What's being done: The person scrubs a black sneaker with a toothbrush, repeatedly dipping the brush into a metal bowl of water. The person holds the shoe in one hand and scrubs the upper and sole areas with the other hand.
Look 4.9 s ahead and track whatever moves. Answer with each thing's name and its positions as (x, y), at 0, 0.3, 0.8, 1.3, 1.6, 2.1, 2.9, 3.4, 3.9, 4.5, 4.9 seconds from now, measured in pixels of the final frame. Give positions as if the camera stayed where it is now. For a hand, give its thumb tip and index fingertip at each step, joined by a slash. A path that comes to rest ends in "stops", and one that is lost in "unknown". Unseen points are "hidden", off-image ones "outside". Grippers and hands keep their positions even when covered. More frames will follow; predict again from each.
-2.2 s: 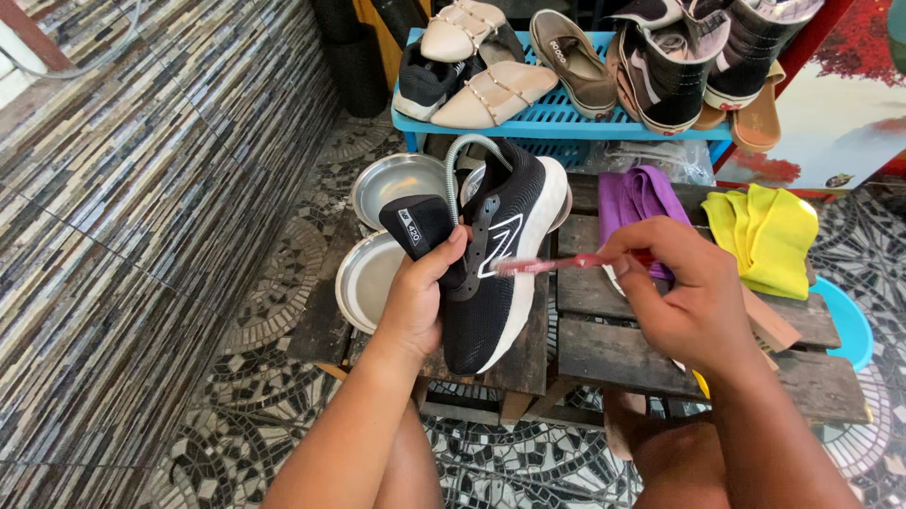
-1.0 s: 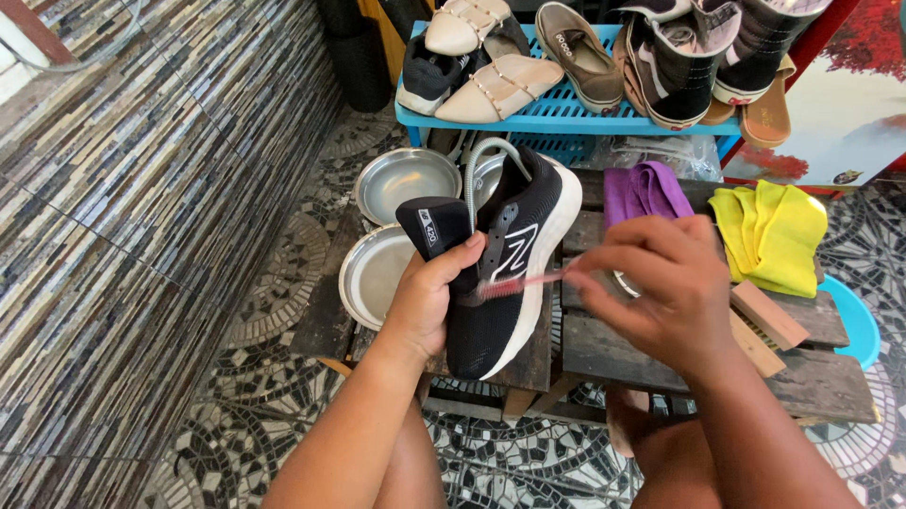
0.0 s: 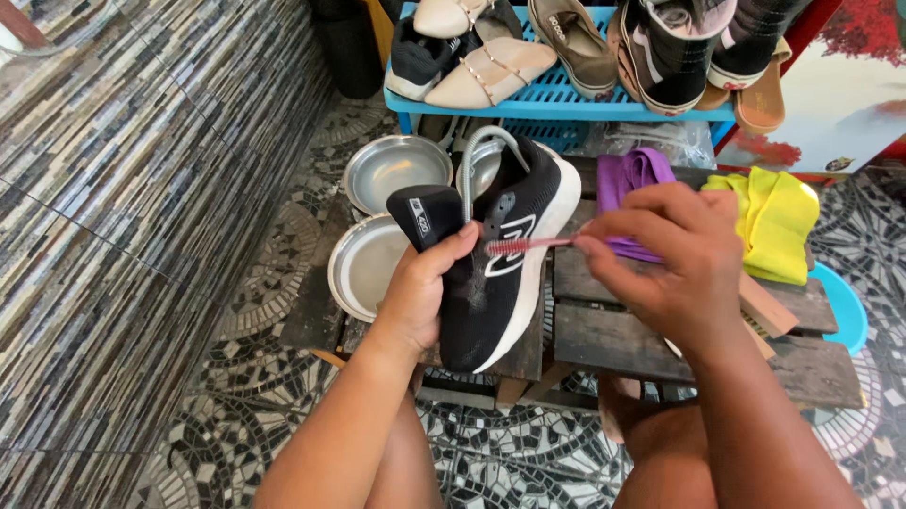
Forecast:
red toothbrush: (568, 242) (567, 245) (536, 287) (571, 253) (578, 246) (542, 299) (563, 260) (518, 310) (579, 243) (547, 267) (590, 212)
left hand: (474, 232)/(483, 228) (467, 233)/(476, 228) (473, 233)/(476, 227) (471, 236)/(477, 231) (476, 236)/(481, 233) (476, 239)/(480, 237) (475, 230)/(477, 225) (482, 239)/(481, 226) (487, 239)/(484, 231) (492, 241)/(498, 247) (486, 240)/(494, 236)
right hand: (579, 238)/(589, 234) (574, 241)/(585, 237) (533, 287)/(553, 278) (577, 254)/(589, 241) (577, 249)/(588, 234) (544, 294)/(556, 282) (560, 263)/(575, 253) (516, 305)/(530, 295) (570, 241)/(576, 239) (560, 259)/(570, 255) (595, 214)/(612, 207)

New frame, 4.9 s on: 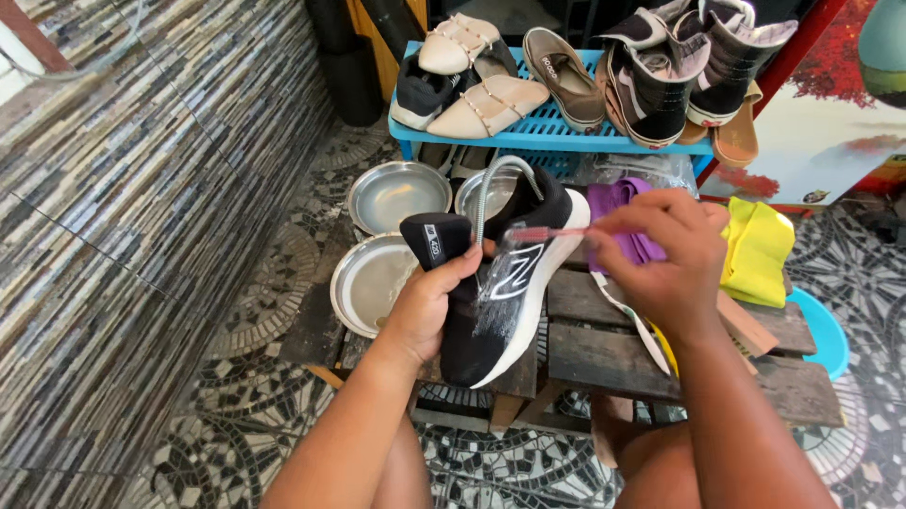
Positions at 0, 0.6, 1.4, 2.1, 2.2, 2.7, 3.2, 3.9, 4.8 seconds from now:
red toothbrush: (580, 232) (596, 230) (555, 253) (588, 220) (561, 247) (575, 220) (558, 237) (549, 260) (572, 264)
left hand: (484, 257)/(491, 254) (468, 249)/(482, 237) (477, 250)/(497, 241) (474, 243)/(494, 243) (473, 244)/(495, 243) (463, 240)/(490, 237) (457, 238)/(477, 245) (463, 239)/(482, 247) (471, 255)/(492, 255)
right hand: (585, 234)/(600, 227) (605, 227)/(620, 230) (568, 246)/(574, 250) (592, 221)/(609, 218) (570, 244)/(581, 242) (582, 218)/(593, 215) (562, 235)/(576, 235) (558, 262)/(568, 256) (579, 262)/(592, 253)

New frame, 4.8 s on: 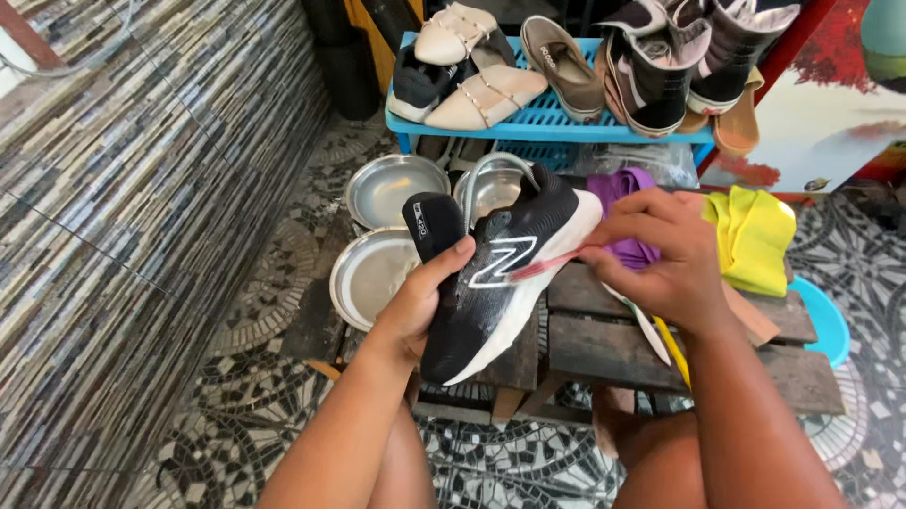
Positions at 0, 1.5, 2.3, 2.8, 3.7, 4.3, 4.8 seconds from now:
black sneaker with white sole: (498, 273) (495, 269) (493, 272) (493, 270) (485, 264) (473, 250) (427, 231)
red toothbrush: (572, 256) (525, 309) (546, 281) (576, 239) (552, 227) (546, 243) (554, 200)
left hand: (469, 249)/(492, 248) (475, 248)/(494, 251) (469, 254)/(490, 249) (467, 255)/(488, 252) (458, 247)/(479, 242) (445, 228)/(482, 228) (395, 222)/(433, 210)
right hand: (578, 254)/(592, 245) (532, 308)/(541, 297) (553, 272)/(567, 268) (577, 241)/(590, 234) (562, 231)/(571, 225) (553, 231)/(564, 231) (565, 199)/(573, 200)

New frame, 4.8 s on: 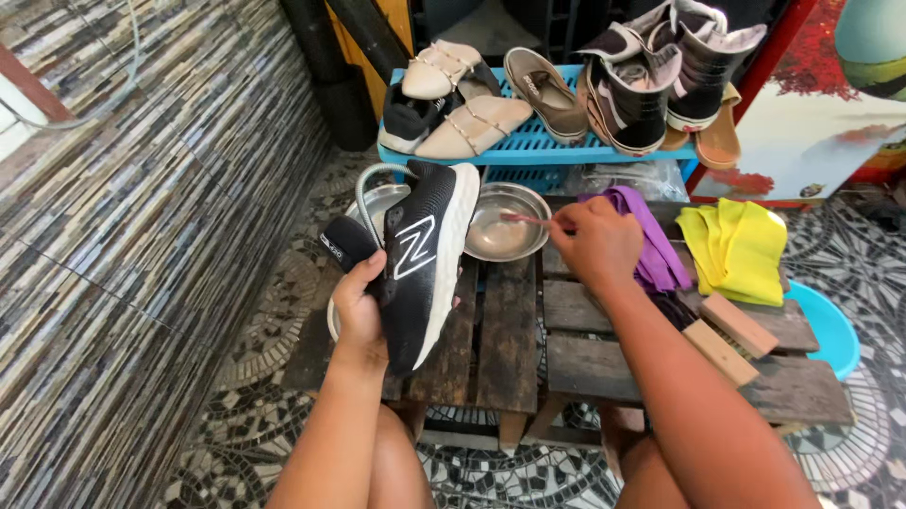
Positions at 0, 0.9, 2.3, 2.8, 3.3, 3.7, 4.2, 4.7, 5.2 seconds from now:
black sneaker with white sole: (416, 260) (332, 276) (339, 262) (318, 255) (315, 253) (319, 255) (319, 255) (315, 250) (300, 248)
red toothbrush: (542, 222) (414, 288) (454, 298) (444, 292) (444, 300) (448, 307) (447, 289) (459, 290) (452, 297)
left hand: (384, 253)/(422, 239) (301, 278)/(314, 258) (301, 255)/(322, 243) (282, 254)/(306, 234) (278, 257)/(309, 231) (280, 259)/(317, 229) (276, 260)/(321, 224) (266, 271)/(325, 225) (240, 275)/(334, 225)
right hand: (553, 220)/(561, 221) (424, 286)/(429, 287) (467, 304)/(468, 300) (461, 297)/(464, 309) (459, 313)/(464, 338) (457, 316)/(459, 352) (460, 303)/(454, 333) (463, 304)/(458, 336) (465, 305)/(463, 341)

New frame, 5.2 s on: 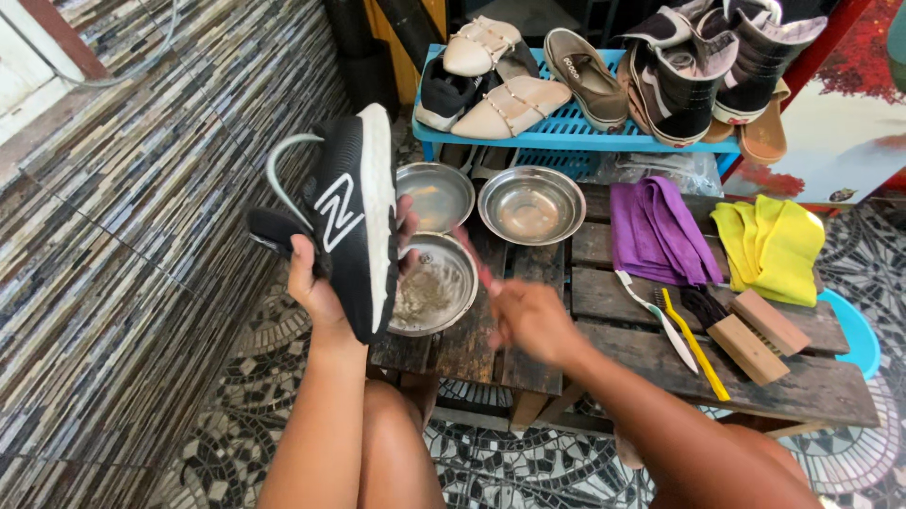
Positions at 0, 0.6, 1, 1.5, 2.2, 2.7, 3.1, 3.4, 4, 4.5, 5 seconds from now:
black sneaker with white sole: (345, 219) (364, 220) (375, 212) (420, 213) (434, 216) (453, 222) (457, 226) (457, 225) (458, 230) (475, 242) (485, 251)
red toothbrush: (486, 279) (484, 302) (501, 270) (565, 219) (557, 219) (569, 224) (565, 222) (569, 219) (569, 231) (584, 201) (579, 221)
left hand: (287, 241)/(378, 198) (313, 237)/(377, 199) (340, 235)/(387, 194) (391, 222)/(426, 200) (400, 217)/(428, 199) (428, 222)/(456, 205) (426, 223)/(462, 206) (427, 218)/(464, 198) (423, 230)/(449, 209) (438, 230)/(487, 220) (453, 248)/(474, 230)
right hand: (499, 288)/(494, 323) (495, 302)/(491, 331) (517, 282)/(513, 313) (565, 223)/(574, 225) (563, 222)/(566, 229) (569, 228)/(573, 249) (571, 227)/(567, 248) (575, 230)/(567, 253) (579, 229)/(582, 245) (593, 217)/(582, 237) (585, 227)/(582, 251)

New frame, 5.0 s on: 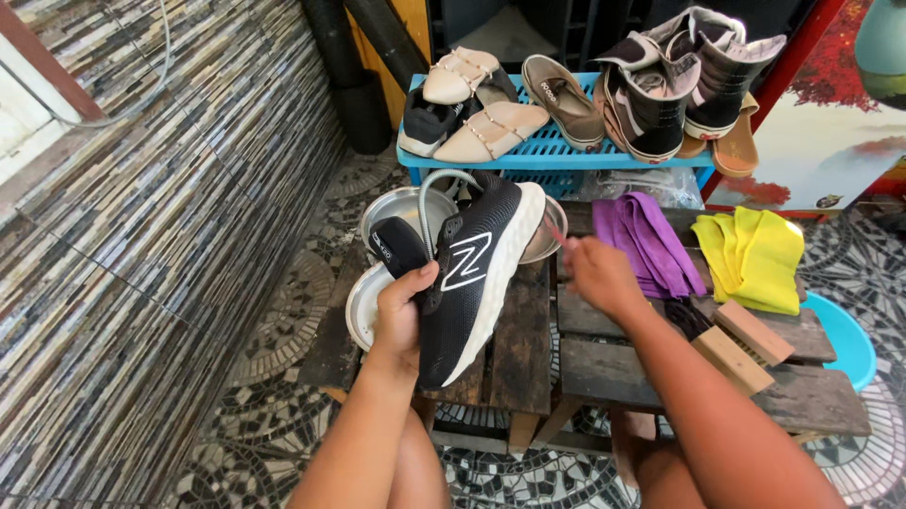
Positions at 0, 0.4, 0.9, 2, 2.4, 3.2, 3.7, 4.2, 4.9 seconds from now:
black sneaker with white sole: (466, 273) (467, 270) (479, 284) (492, 293) (493, 291) (499, 298) (499, 299) (501, 305) (496, 311)
red toothbrush: (561, 239) (568, 217) (574, 229) (570, 251) (552, 280) (568, 278) (607, 234) (582, 263) (572, 270)
left hand: (433, 270)/(455, 252) (438, 267)/(457, 250) (450, 276)/(467, 258) (463, 291)/(480, 277) (464, 287)/(482, 276) (467, 297)/(480, 285) (467, 302)/(483, 287) (474, 310)/(488, 291) (470, 311)/(482, 292)
right hand: (567, 245)/(565, 269) (577, 234)/(571, 254) (614, 243)/(591, 233) (577, 248)/(582, 240) (558, 277)/(567, 270) (581, 269)/(583, 263) (619, 231)/(625, 226) (593, 254)/(598, 248) (577, 259)/(587, 254)

